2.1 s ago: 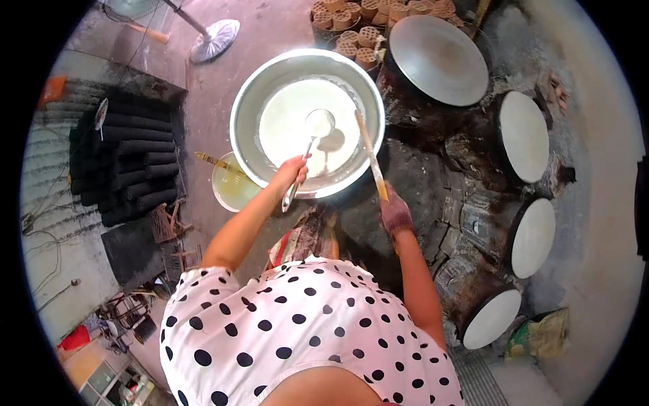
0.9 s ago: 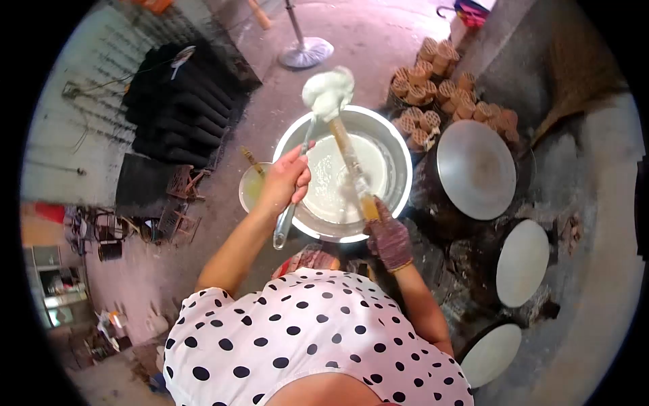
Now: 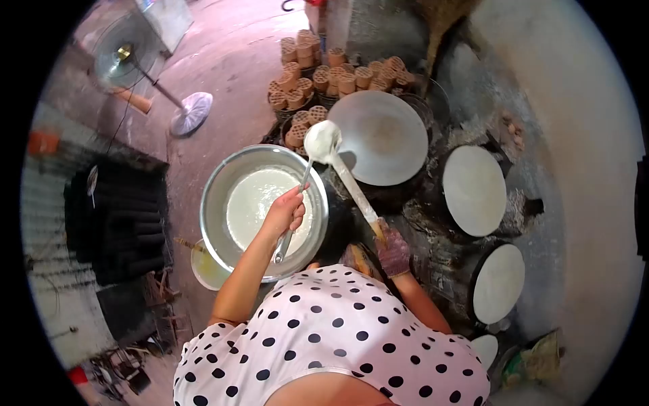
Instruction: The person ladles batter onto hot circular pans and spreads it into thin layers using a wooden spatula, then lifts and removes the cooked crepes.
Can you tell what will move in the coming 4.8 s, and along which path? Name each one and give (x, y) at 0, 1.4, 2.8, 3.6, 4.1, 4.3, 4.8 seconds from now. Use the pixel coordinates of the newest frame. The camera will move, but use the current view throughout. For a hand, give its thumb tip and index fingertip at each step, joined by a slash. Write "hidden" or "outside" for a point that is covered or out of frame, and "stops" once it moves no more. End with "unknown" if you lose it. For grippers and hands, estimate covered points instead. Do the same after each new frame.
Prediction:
metal ladle: (306, 173) (304, 165) (255, 256) (263, 266) (272, 271) (276, 274) (272, 268)
long wooden spatula: (361, 201) (398, 144) (382, 135) (383, 142) (393, 132) (384, 139) (394, 165)
left hand: (302, 192)/(312, 189) (305, 179)/(307, 170) (262, 266)/(264, 268) (268, 276)/(273, 279) (280, 283)/(284, 284) (283, 285)/(288, 286) (277, 278)/(282, 281)
right hand: (376, 238)/(380, 219) (400, 162)/(405, 157) (393, 151)/(394, 141) (405, 154)/(401, 143) (411, 144)/(407, 134) (406, 147)/(401, 136) (418, 175)/(412, 163)

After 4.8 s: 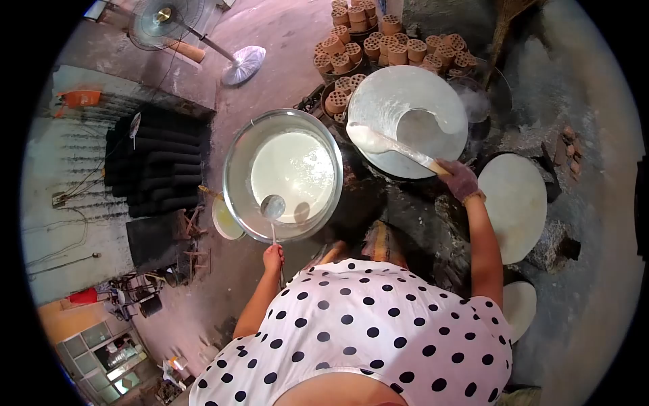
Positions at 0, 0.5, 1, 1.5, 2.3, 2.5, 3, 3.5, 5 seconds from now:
metal ladle: (274, 233) (260, 229) (248, 226) (254, 214) (305, 188) (306, 185) (316, 189) (335, 202) (309, 181)
long wooden spatula: (418, 157) (370, 163) (369, 173) (393, 188) (415, 185) (457, 175) (450, 159) (444, 166) (444, 194)
left hand: (276, 244)/(280, 248) (259, 240)/(263, 246) (247, 239)/(250, 244) (253, 228)/(257, 233) (302, 203)/(308, 209) (304, 203)/(310, 209) (310, 211)/(318, 202) (323, 219)/(333, 211) (304, 185)/(317, 182)
right hand: (443, 175)/(440, 160) (365, 175)/(363, 181) (362, 185)/(360, 192) (391, 207)/(387, 214) (422, 211)/(427, 210) (454, 193)/(450, 200) (439, 181)/(446, 174) (439, 182)/(440, 173) (421, 220)/(428, 213)

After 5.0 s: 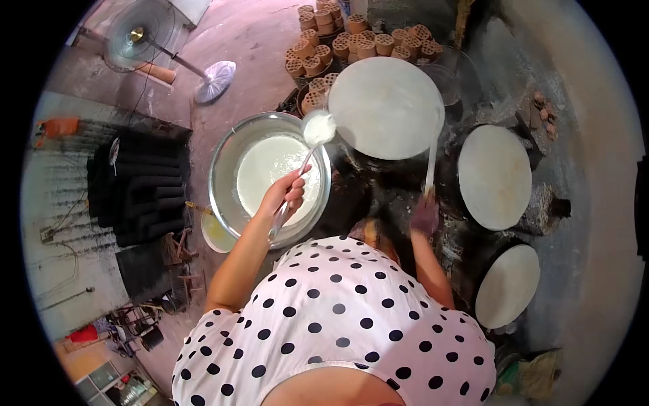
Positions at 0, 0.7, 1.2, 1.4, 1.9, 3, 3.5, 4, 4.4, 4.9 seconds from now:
metal ladle: (302, 167) (296, 215) (403, 240) (435, 231) (423, 210) (395, 358) (372, 400) (341, 360) (244, 227) (266, 188)
long wooden spatula: (431, 171) (350, 192) (474, 281) (513, 244) (540, 205) outside outside outside (304, 247) (294, 207)
round cooked crepe: (495, 178) (495, 178) (495, 178) (495, 178) (501, 179) outside outside outside stops
left hand: (298, 172)/(310, 168) (286, 230)/(296, 224) (379, 253)/(390, 246) (419, 241)/(424, 237) (415, 226)/(419, 219) (384, 357)/(388, 355) (364, 400)/(366, 398) (323, 360)/(334, 360) (241, 236)/(248, 231) (263, 194)/(268, 193)
right hand: (413, 199)/(419, 191) (361, 215)/(368, 202) (456, 285)/(451, 287) (501, 243)/(493, 247) (525, 214)/(525, 221) outside outside outside (308, 274)/(313, 266) (294, 220)/(303, 216)

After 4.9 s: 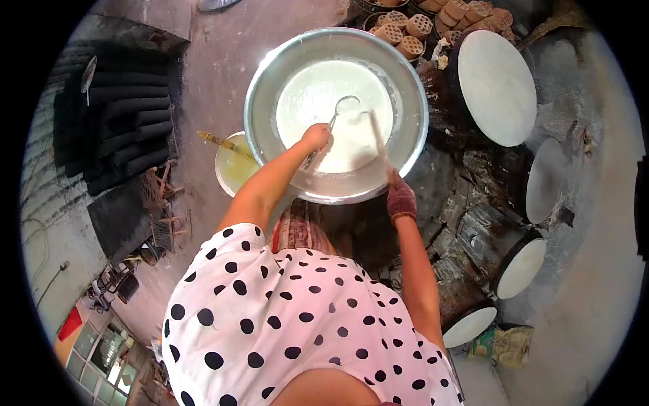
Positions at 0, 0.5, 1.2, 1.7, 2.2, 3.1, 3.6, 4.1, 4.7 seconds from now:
metal ladle: (331, 125) (363, 141) (482, 206) (567, 227) (556, 195) (553, 168) (552, 179) (548, 195) (545, 203)
long wooden spatula: (385, 162) (390, 179) (503, 213) (531, 262) (541, 240) (540, 208) (545, 213) (552, 210) (554, 203)
left hand: (327, 133)/(331, 132) (366, 151)/(369, 140) (475, 223)/(478, 207) (567, 232)/(564, 225) (556, 197)/(554, 194) (549, 175)/(548, 172) (548, 187)/(548, 182) (545, 205)/(544, 198) (541, 212)/(541, 207)
right hand: (388, 179)/(392, 175) (399, 208)/(399, 189) (503, 237)/(513, 224) (514, 279)/(521, 276) (530, 246)/(530, 245) (536, 209)/(533, 209) (538, 217)/(537, 216) (547, 215)/(545, 212) (547, 212)/(548, 209)

